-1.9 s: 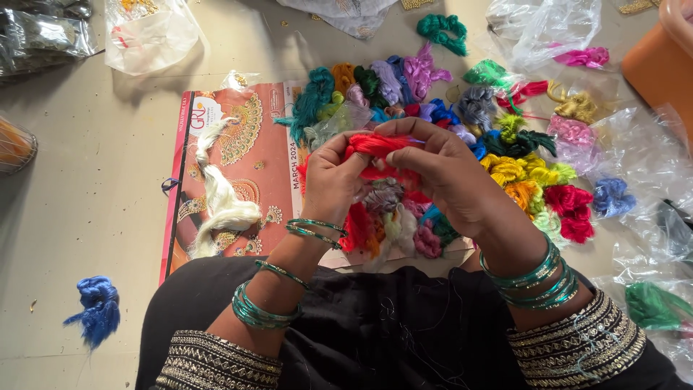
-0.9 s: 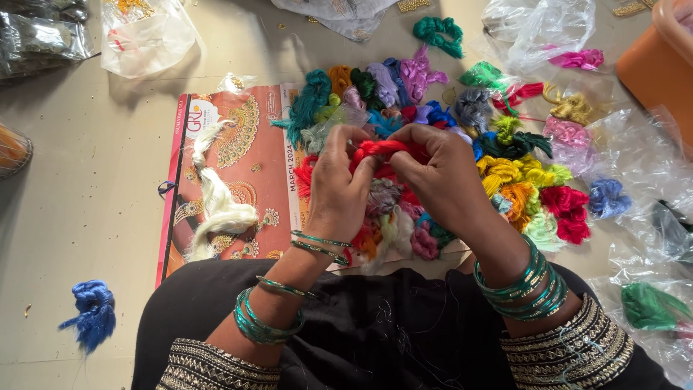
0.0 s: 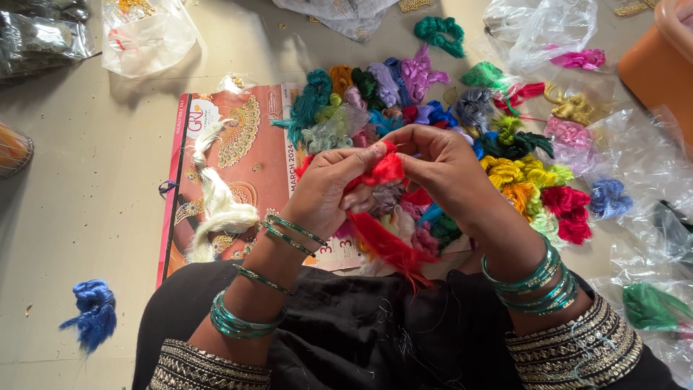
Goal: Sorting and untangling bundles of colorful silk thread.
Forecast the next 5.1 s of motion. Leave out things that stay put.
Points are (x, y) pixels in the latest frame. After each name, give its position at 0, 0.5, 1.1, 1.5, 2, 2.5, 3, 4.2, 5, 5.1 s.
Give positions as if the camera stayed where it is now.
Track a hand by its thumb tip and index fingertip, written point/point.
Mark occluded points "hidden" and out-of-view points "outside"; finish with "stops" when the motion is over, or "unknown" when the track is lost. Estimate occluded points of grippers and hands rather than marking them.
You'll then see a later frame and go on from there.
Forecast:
red silk thread skein: (383, 169) (368, 166) (367, 164) (366, 163) (364, 170) (366, 168) (365, 151) (395, 128) (356, 181) (359, 182)
left hand: (368, 146)/(379, 168) (359, 142)/(367, 162) (356, 137)/(367, 156) (357, 139)/(367, 156) (360, 142)/(371, 154) (361, 142)/(373, 155) (352, 137)/(365, 144) (351, 147)/(356, 145) (350, 162)/(356, 158) (350, 162)/(356, 157)
right hand: (390, 154)/(379, 150) (387, 150)/(380, 133) (370, 182)/(366, 144) (373, 173)/(371, 149) (377, 166)/(371, 152) (375, 172)/(371, 153) (381, 162)/(373, 144) (453, 94)/(449, 82) (374, 167)/(369, 139) (376, 167)/(370, 146)

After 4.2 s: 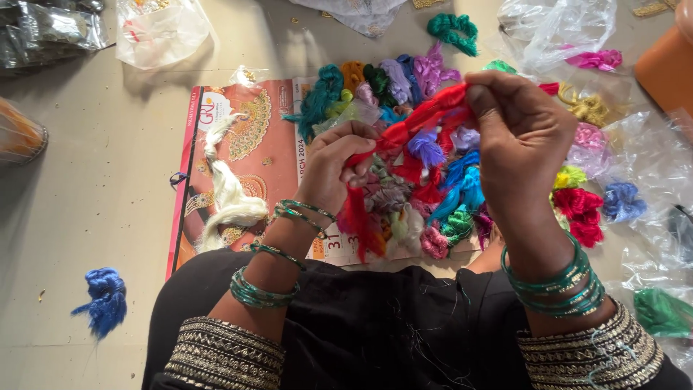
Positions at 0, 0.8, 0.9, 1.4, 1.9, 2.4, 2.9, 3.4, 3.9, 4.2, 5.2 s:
red silk thread skein: (412, 124) (370, 177) (373, 178) (374, 188) (377, 204) (387, 180) (400, 160) (393, 158) (418, 111) (426, 112) (445, 119)
left hand: (366, 142)/(371, 140) (364, 157)/(370, 153) (364, 157)/(370, 153) (377, 159)/(383, 158) (385, 167)/(391, 165) (383, 160)/(387, 154) (381, 153)/(385, 147) (362, 162)/(373, 137) (378, 165)/(385, 170) (374, 205)/(369, 208) (379, 198)/(377, 199)
right hand: (473, 90)/(470, 78) (389, 163)/(384, 134) (391, 163)/(385, 142) (385, 181)/(378, 164) (388, 187)/(386, 175) (387, 190)/(381, 146) (406, 173)/(395, 174) (412, 160)/(401, 160) (443, 111)/(431, 106) (456, 100)/(448, 99) (484, 91)/(473, 84)

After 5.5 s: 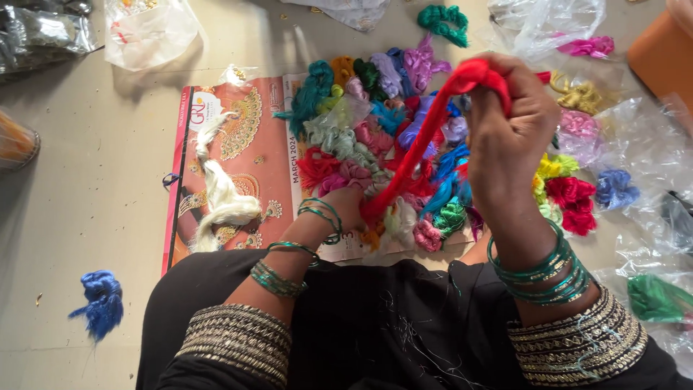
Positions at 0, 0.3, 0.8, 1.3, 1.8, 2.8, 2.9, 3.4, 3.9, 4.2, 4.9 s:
red silk thread skein: (435, 115) (409, 145) (395, 159) (391, 154) (390, 157) (385, 166) (385, 167) (384, 168) (378, 179) (381, 176) (403, 134)
left hand: (363, 227)/(356, 210) (389, 220)/(385, 160) (384, 177)/(396, 178) (376, 201)/(380, 198) (399, 210)/(401, 183) (397, 224)/(394, 209) (397, 224)/(394, 209) (397, 228)/(393, 213) (394, 231)/(389, 222) (384, 234)/(386, 202) (375, 183)/(387, 187)
right hand: (474, 76)/(466, 67) (424, 121)/(406, 109) (406, 141)/(391, 130) (411, 131)/(397, 123) (408, 137)/(394, 125) (397, 148)/(384, 145) (395, 148)/(384, 145) (393, 145)/(381, 143) (394, 173)/(374, 161) (392, 159)/(381, 157) (439, 106)/(422, 101)

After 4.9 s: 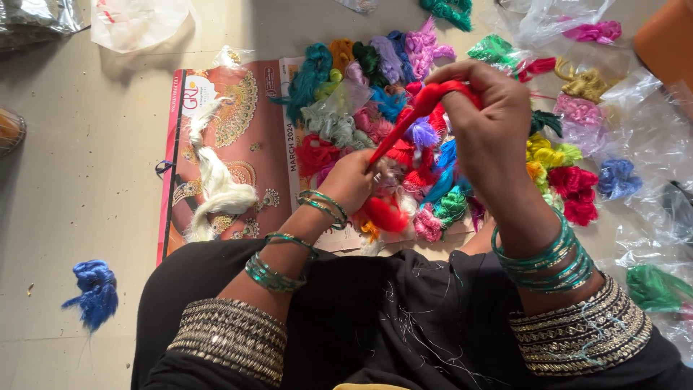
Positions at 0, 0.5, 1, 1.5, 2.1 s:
red silk thread skein: (405, 121) (398, 137) (407, 124) (334, 125) (401, 125)
left hand: (376, 172)/(387, 176) (418, 180)/(404, 112) (359, 158)/(363, 174) (245, 87)/(259, 88) (377, 151)/(392, 153)
right hand: (443, 91)/(426, 85) (416, 120)/(400, 115) (466, 89)/(450, 91) (405, 159)/(384, 149) (426, 101)/(404, 89)

